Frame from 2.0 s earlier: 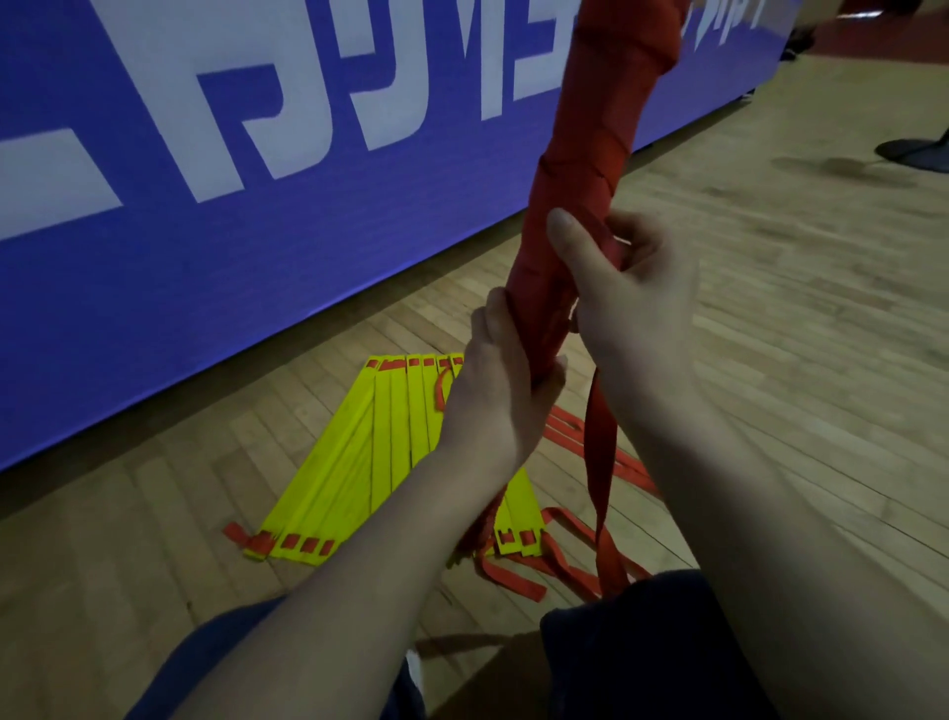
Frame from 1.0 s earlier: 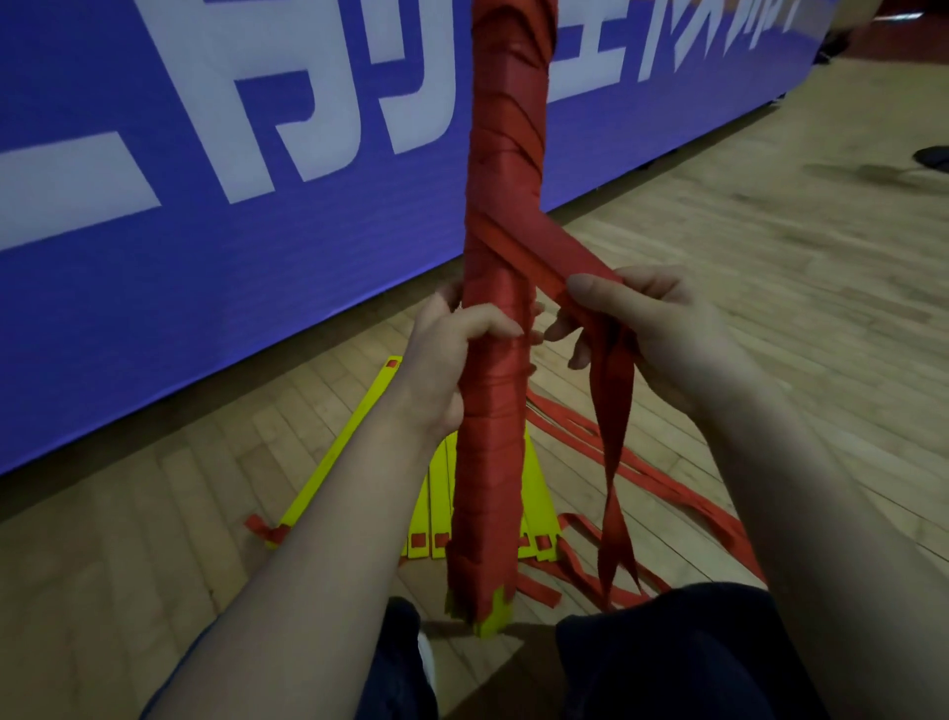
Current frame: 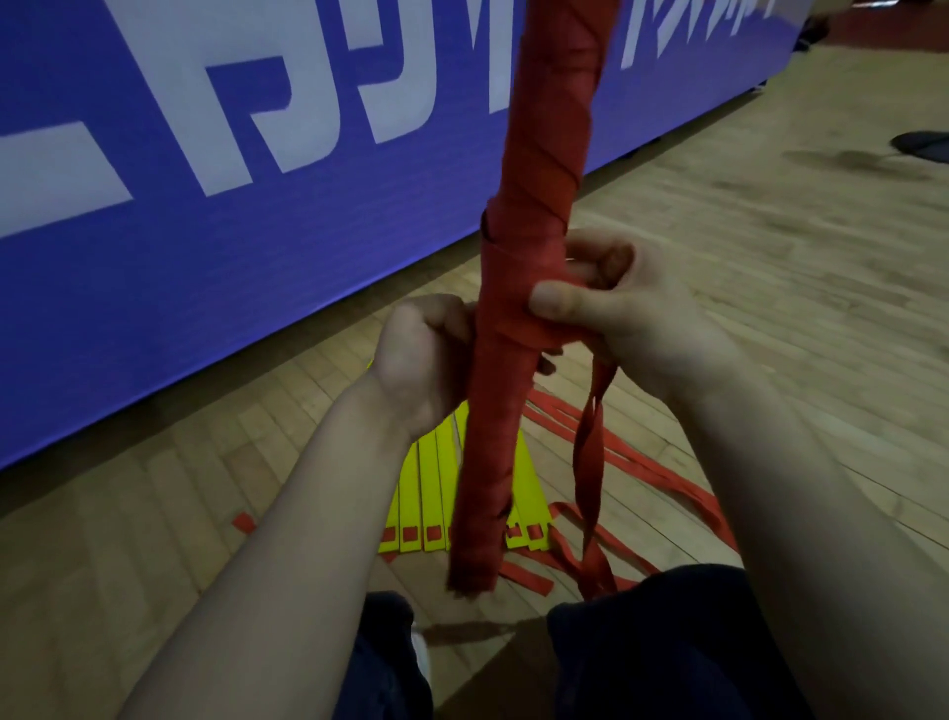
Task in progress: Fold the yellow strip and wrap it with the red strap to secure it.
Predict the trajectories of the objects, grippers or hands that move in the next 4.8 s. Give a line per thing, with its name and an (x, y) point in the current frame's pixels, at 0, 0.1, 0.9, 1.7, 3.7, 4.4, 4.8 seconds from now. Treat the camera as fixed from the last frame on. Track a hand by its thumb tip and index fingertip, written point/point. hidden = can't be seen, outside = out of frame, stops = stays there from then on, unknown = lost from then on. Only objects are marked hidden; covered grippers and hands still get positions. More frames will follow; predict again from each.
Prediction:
yellow strip bundle wrapped in red strap: (520, 275) (528, 250) (500, 206) (462, 237) (507, 205) (573, 219) (612, 228)
left hand: (489, 310)/(524, 321) (489, 311)/(528, 292) (500, 265)/(455, 256) (477, 260)/(491, 279) (523, 353)/(507, 305) unknown
right hand: (514, 312)/(509, 266) (516, 283)/(526, 250) (525, 262)/(555, 259) (538, 271)/(540, 287) (570, 251)/(566, 275) unknown

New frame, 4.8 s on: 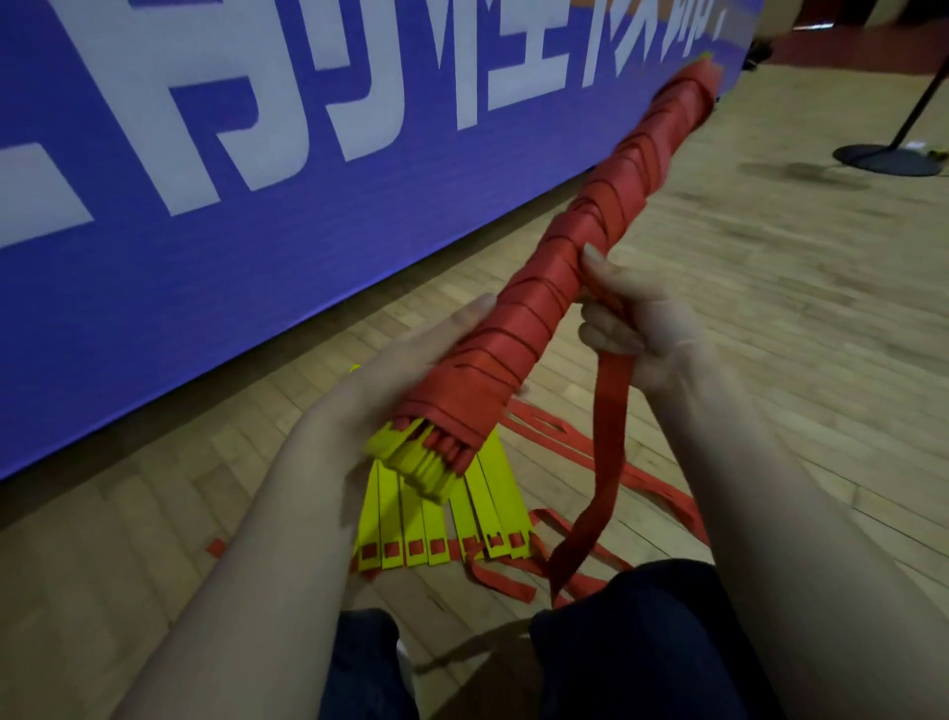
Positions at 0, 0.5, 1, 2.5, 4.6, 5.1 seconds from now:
yellow strip bundle wrapped in red strap: (571, 245) (517, 248) (420, 240) (537, 246) (449, 215) (523, 203)
right hand: (569, 261)/(581, 281) (508, 299)/(497, 285) (500, 301)/(520, 308) (559, 276)/(535, 289) (513, 291)/(501, 308) unknown

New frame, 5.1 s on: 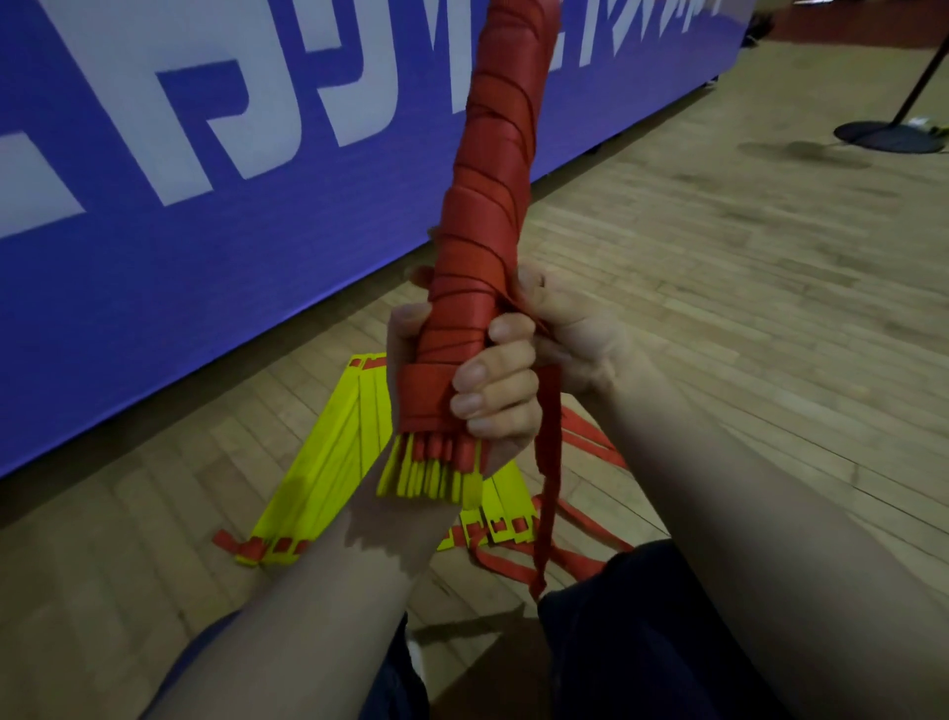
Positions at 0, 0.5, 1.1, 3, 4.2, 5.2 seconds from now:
yellow strip bundle wrapped in red strap: (524, 182) (594, 169) (518, 191) (505, 259) (441, 389) (413, 412)

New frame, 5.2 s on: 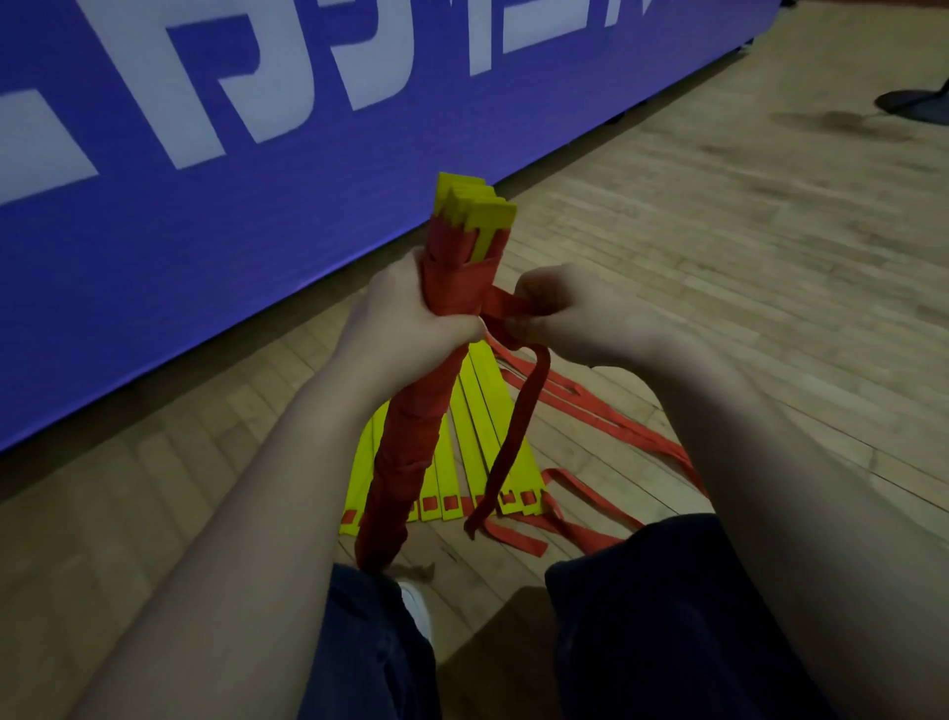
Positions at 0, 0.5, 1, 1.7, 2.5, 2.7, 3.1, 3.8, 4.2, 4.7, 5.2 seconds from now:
yellow strip bundle wrapped in red strap: (427, 379) (433, 375) (486, 368) (433, 371) (470, 359) (496, 365) (506, 386) (482, 387) (471, 393) (451, 381) (485, 360)
left hand: (493, 322)/(465, 283) (483, 305)/(450, 254) (530, 338)/(501, 251) (491, 356)/(492, 321) unknown
right hand: (500, 317)/(515, 327) (492, 301)/(495, 331) (479, 260)/(497, 288) (509, 276)/(514, 288) (452, 240)/(492, 274) (472, 251)/(491, 262) (515, 233)/(500, 268) (542, 291)/(543, 293) (555, 244)/(576, 240) (531, 264)/(516, 274) (463, 234)/(509, 258)

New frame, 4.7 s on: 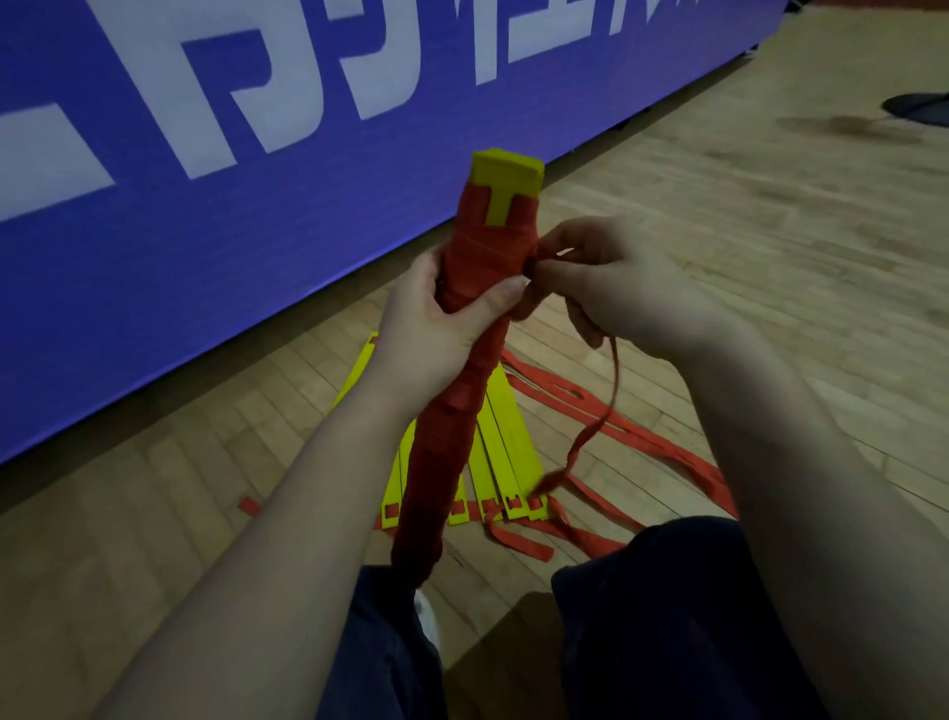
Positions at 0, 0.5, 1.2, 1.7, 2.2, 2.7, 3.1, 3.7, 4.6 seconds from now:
yellow strip bundle wrapped in red strap: (458, 386) (492, 365) (480, 392) (434, 366) (473, 377) (510, 396) (451, 377) (473, 361) (460, 357)
left hand: (523, 281)/(495, 256) (550, 281)/(489, 250) (548, 363)/(539, 340) (509, 297)/(466, 302) (524, 317)/(467, 305) (554, 386)/(559, 339) (519, 320)/(488, 312) (522, 318)/(475, 294) (506, 334)/(476, 320)
right hand: (536, 271)/(521, 281) (470, 242)/(515, 265) (538, 217)/(515, 242) (510, 272)/(501, 281) (481, 232)/(495, 258) (527, 251)/(512, 269) (505, 282)/(497, 261) (508, 228)/(518, 250) (538, 282)/(524, 266)

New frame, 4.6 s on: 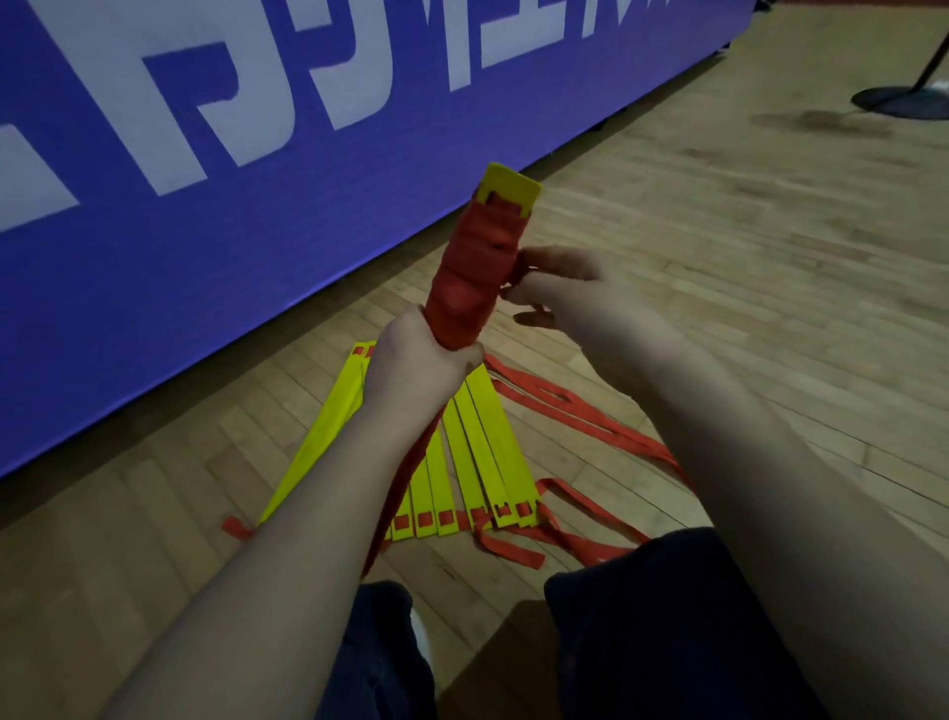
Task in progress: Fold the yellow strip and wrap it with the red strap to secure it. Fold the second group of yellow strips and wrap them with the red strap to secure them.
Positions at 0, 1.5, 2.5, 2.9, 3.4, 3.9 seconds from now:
yellow strip bundle wrapped in red strap: (433, 371) (477, 341) (359, 298) (147, 433) (90, 537) (125, 581)
left hand: (479, 346)/(450, 331) (470, 381)/(466, 298) (411, 303)/(417, 338) (231, 433)/(245, 453) (169, 550)/(181, 556) (197, 610)/(206, 616)
right hand: (507, 293)/(491, 277) (516, 405)/(524, 409) (365, 400)/(382, 387) (218, 504)/(226, 490) (160, 622)/(187, 589) (219, 633)/(219, 650)

